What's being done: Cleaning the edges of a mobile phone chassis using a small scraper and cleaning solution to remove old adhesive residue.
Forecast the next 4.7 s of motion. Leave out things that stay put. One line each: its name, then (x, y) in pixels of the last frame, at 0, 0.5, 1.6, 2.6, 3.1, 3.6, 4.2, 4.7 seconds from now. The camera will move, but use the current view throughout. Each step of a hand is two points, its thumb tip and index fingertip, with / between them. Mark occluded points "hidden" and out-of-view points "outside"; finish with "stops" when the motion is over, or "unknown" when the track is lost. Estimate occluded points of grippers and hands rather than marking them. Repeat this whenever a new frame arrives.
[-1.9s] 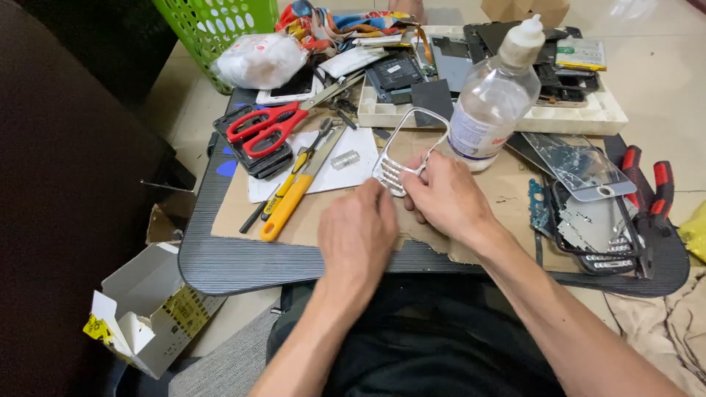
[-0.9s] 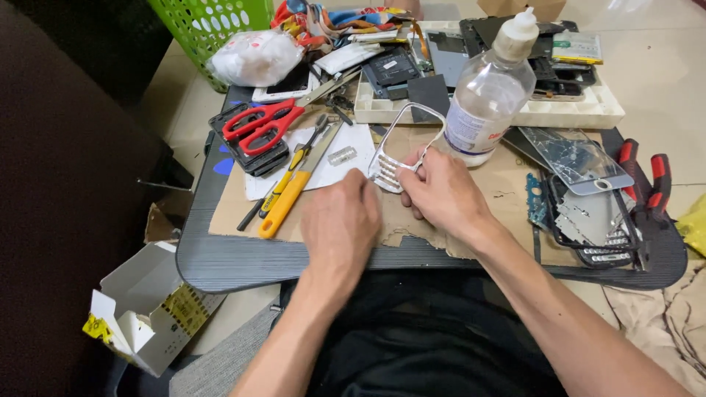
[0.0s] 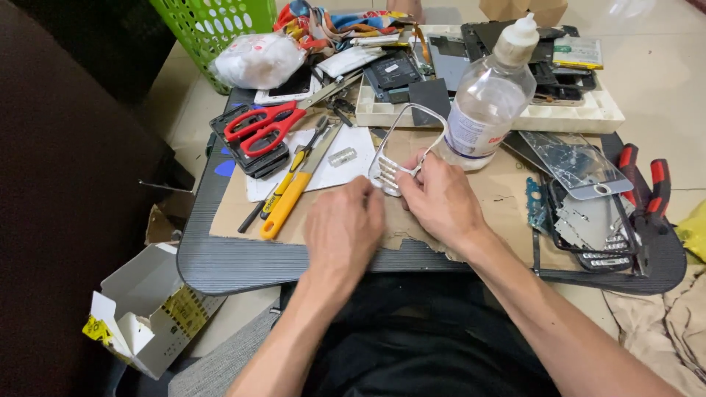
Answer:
small metal scraper: hidden (368, 183) (367, 185) (364, 195) (367, 197) (364, 192) (368, 195) (369, 196)

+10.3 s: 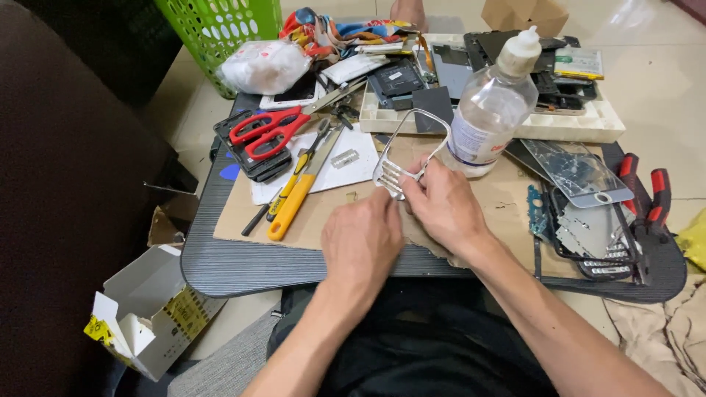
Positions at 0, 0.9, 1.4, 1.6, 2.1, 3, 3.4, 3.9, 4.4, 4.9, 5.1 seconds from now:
left hand: (395, 208)/(388, 213) (390, 208)/(386, 214) (396, 207)/(390, 215) (391, 205)/(386, 214) (392, 206)/(387, 211) (395, 208)/(389, 212) (384, 201)/(378, 205) (369, 193)/(363, 199) (382, 206)/(373, 209) (384, 204)/(378, 213) (376, 199)/(372, 211)
right hand: (407, 182)/(410, 183) (407, 180)/(411, 180) (409, 181)/(411, 180) (409, 181)/(410, 181) (408, 179)/(411, 179) (407, 179)/(410, 180) (408, 176)/(411, 178) (413, 172)/(412, 197) (406, 180)/(401, 195) (424, 167)/(414, 187) (424, 178)/(424, 176)

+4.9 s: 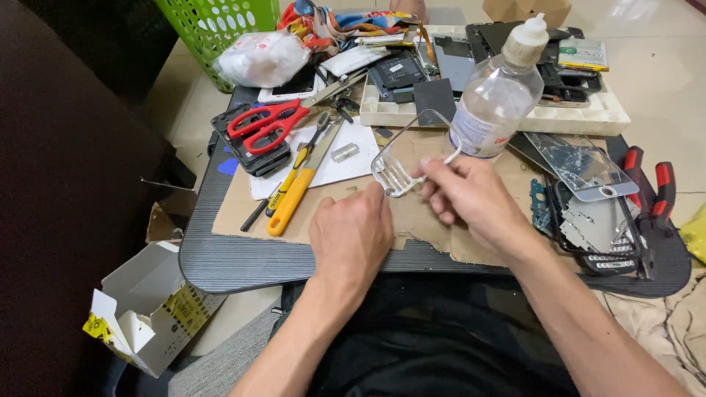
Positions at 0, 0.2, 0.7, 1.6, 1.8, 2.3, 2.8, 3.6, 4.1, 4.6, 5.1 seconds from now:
silver phone chassis frame: (416, 152) (418, 155) (409, 164) (409, 164) (410, 164) (409, 165) (408, 164) (409, 167) (409, 166) (410, 167) (375, 171)
small metal scraper: hidden hidden hidden (369, 189) (372, 187) (371, 189) hidden hidden (376, 190) (383, 200) (337, 202)
left hand: (385, 200)/(379, 209) (377, 195)/(373, 207) (378, 190)/(373, 198) (376, 187)/(374, 196) (379, 189)/(372, 197) (376, 191)/(370, 198) (397, 196)/(393, 204) (386, 196)/(382, 205) (377, 194)/(376, 202) (389, 196)/(388, 204) (349, 187)/(354, 191)
right hand: (425, 163)/(415, 182) (425, 173)/(425, 171) (411, 189)/(412, 198) (410, 194)/(410, 207) (407, 193)/(411, 209) (408, 196)/(409, 209) (408, 193)/(409, 207) (408, 196)/(408, 208) (408, 198)/(408, 211) (407, 194)/(410, 207) (389, 181)/(403, 162)

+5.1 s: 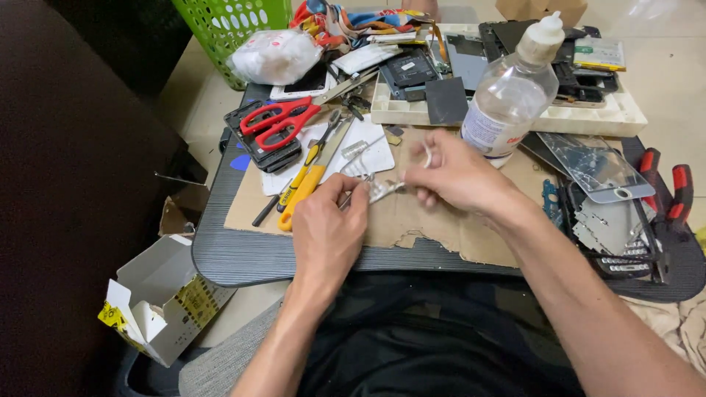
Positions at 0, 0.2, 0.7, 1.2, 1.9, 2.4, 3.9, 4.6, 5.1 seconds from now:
silver phone chassis frame: (386, 169) (388, 158) (374, 159) (373, 170) (386, 188) (385, 189) stops
small metal scraper: (347, 198) (351, 203) (336, 190) (340, 192) (378, 184) (386, 182) (384, 186) (382, 189) (378, 185)
left hand: (360, 184)/(365, 188) (366, 189)/(370, 192) (348, 180)/(353, 182) (352, 178)/(358, 180) (391, 180)/(385, 187) (393, 182)/(384, 189) (399, 185)/(396, 191) (396, 187)/(390, 192) (394, 185)/(382, 192)
right hand: (400, 179)/(414, 160) (418, 166)/(406, 127) (402, 155)/(406, 149) (393, 185)/(408, 185) (395, 210)/(415, 190) (399, 209)/(412, 189) (398, 212)/(418, 191) stops

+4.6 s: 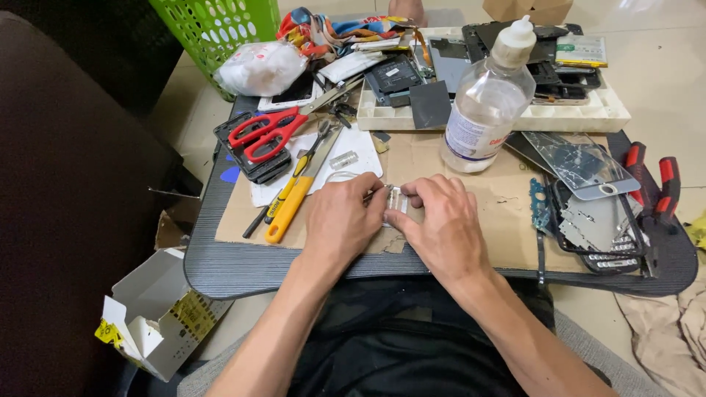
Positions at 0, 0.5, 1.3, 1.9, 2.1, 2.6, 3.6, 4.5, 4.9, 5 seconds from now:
silver phone chassis frame: (372, 198) (371, 198) (369, 202) (359, 200) (356, 200) (359, 200) (363, 202) stops
small metal scraper: (371, 194) (367, 191) (360, 185) (333, 183) (337, 184) (339, 184) (337, 183) (334, 172) (354, 197) (354, 196)
left hand: (384, 192)/(379, 197) (381, 190)/(371, 198) (363, 186)/(357, 192) (340, 176)/(337, 181) (345, 179)/(342, 185) (344, 178)/(340, 186) (347, 178)/(341, 185) (343, 172)/(341, 176) (365, 192)/(361, 201) (365, 189)/(362, 200)
right hand: (388, 215)/(404, 194) (385, 214)/(407, 195) (384, 213)/(406, 194) (376, 175)/(374, 171) (373, 176)/(368, 175) (369, 162)/(372, 169) (373, 211)/(389, 183) (362, 220)/(394, 180) (366, 230)/(399, 191) (367, 230)/(399, 193)

